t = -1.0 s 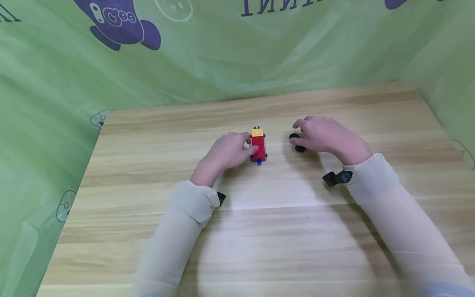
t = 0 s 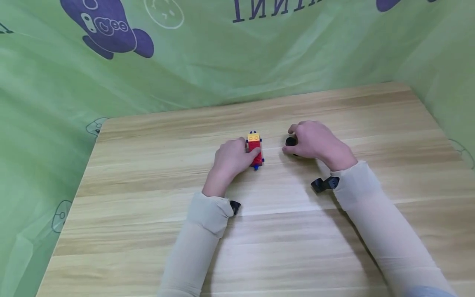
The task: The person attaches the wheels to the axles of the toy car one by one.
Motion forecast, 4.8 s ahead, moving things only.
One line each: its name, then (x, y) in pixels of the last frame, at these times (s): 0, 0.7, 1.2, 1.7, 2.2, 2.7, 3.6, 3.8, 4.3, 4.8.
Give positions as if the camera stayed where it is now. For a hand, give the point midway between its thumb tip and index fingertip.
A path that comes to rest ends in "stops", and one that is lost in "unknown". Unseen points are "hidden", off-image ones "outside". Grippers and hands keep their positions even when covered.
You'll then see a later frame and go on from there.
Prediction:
red, yellow and blue toy car: (255, 150) (256, 150) (257, 150) (258, 149) (263, 144) (264, 142) (267, 141) (267, 142) (270, 143) (271, 144)
black toy wheel: (291, 142) (290, 142) (291, 143) (291, 142) (291, 138) (290, 132) (287, 127) (285, 126) (282, 127) (280, 129)
left hand: (253, 152) (257, 156) (256, 157) (257, 157) (261, 151) (263, 146) (265, 143) (264, 143) (267, 143) (269, 145)
right hand: (289, 141) (292, 146) (292, 145) (293, 144) (292, 138) (290, 131) (284, 126) (283, 126) (279, 127) (278, 129)

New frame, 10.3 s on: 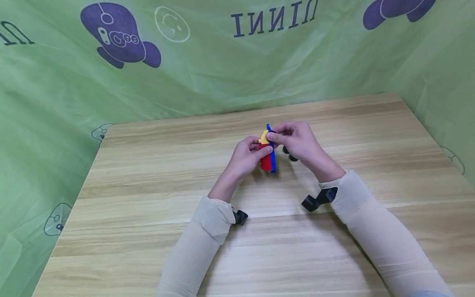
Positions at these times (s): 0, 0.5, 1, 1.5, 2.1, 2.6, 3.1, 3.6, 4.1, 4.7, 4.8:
right hand: (269, 135) (269, 134) (269, 133) (277, 125) (285, 134) (288, 139) (285, 146) (285, 147) (285, 147) (282, 142) (281, 141)

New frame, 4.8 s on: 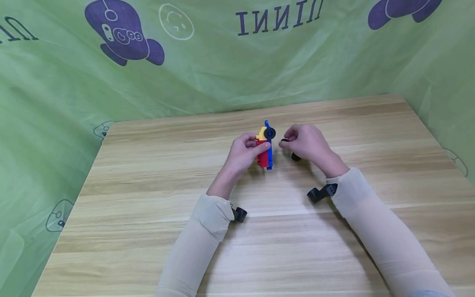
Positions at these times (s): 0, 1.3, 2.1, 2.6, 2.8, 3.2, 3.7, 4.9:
red, yellow and blue toy car: (265, 146) (258, 142) (256, 140) (256, 140) (256, 139) (255, 138) (256, 137) (260, 136)
black toy wheel: (269, 134) (260, 128) (259, 127) (259, 126) (257, 125) (257, 124) (257, 124) (260, 122)
black toy wheel: (285, 142) (267, 146) (265, 150) stops
left hand: (266, 141) (258, 137) (256, 134) stops
right hand: (284, 141) (266, 146) (264, 151) (265, 151) (265, 149) stops

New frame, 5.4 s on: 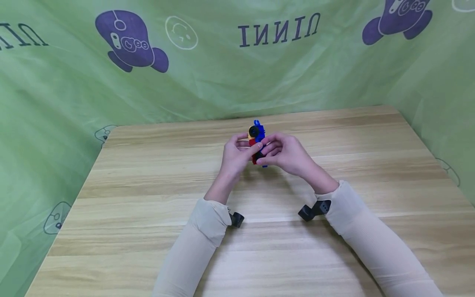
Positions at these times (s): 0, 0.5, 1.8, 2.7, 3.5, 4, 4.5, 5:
red, yellow and blue toy car: (258, 144) (258, 142) (265, 145) (262, 145) (262, 145) (262, 145) (263, 145) (268, 150)
black toy wheel: hidden (295, 163) (295, 163) (295, 163) (293, 161) (293, 154) (283, 133) (274, 137)
left hand: (255, 139) (253, 138) (261, 143) (262, 143) (262, 142) (261, 142) (263, 143) (269, 148)
right hand: (260, 154) (271, 139) (275, 139) (280, 136) (292, 165) (290, 158) (280, 135) (273, 136)

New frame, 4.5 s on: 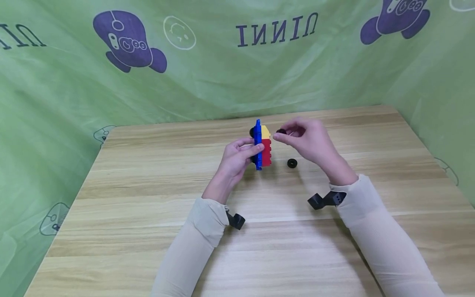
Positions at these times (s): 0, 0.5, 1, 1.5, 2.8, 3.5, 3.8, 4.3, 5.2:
red, yellow and blue toy car: (262, 145) (267, 150) (267, 150) (269, 150) (274, 152) (271, 151) (270, 150) (268, 147) (265, 144)
black toy wheel: (253, 158) (256, 164) (256, 163) (260, 163) (266, 166) (263, 163) (262, 163) (258, 161) (257, 157)
black toy wheel: (281, 133) (272, 136) (272, 136) (270, 138) (268, 139) (266, 137) (265, 137) (264, 134) (260, 130)
left hand: (262, 143) (268, 148) (268, 148) (270, 148) (274, 151) (272, 149) (271, 148) (267, 144) (264, 141)
right hand: (278, 134) (271, 136) (271, 137) (273, 133) (270, 136) (267, 136) (267, 136) (280, 127) (290, 164)

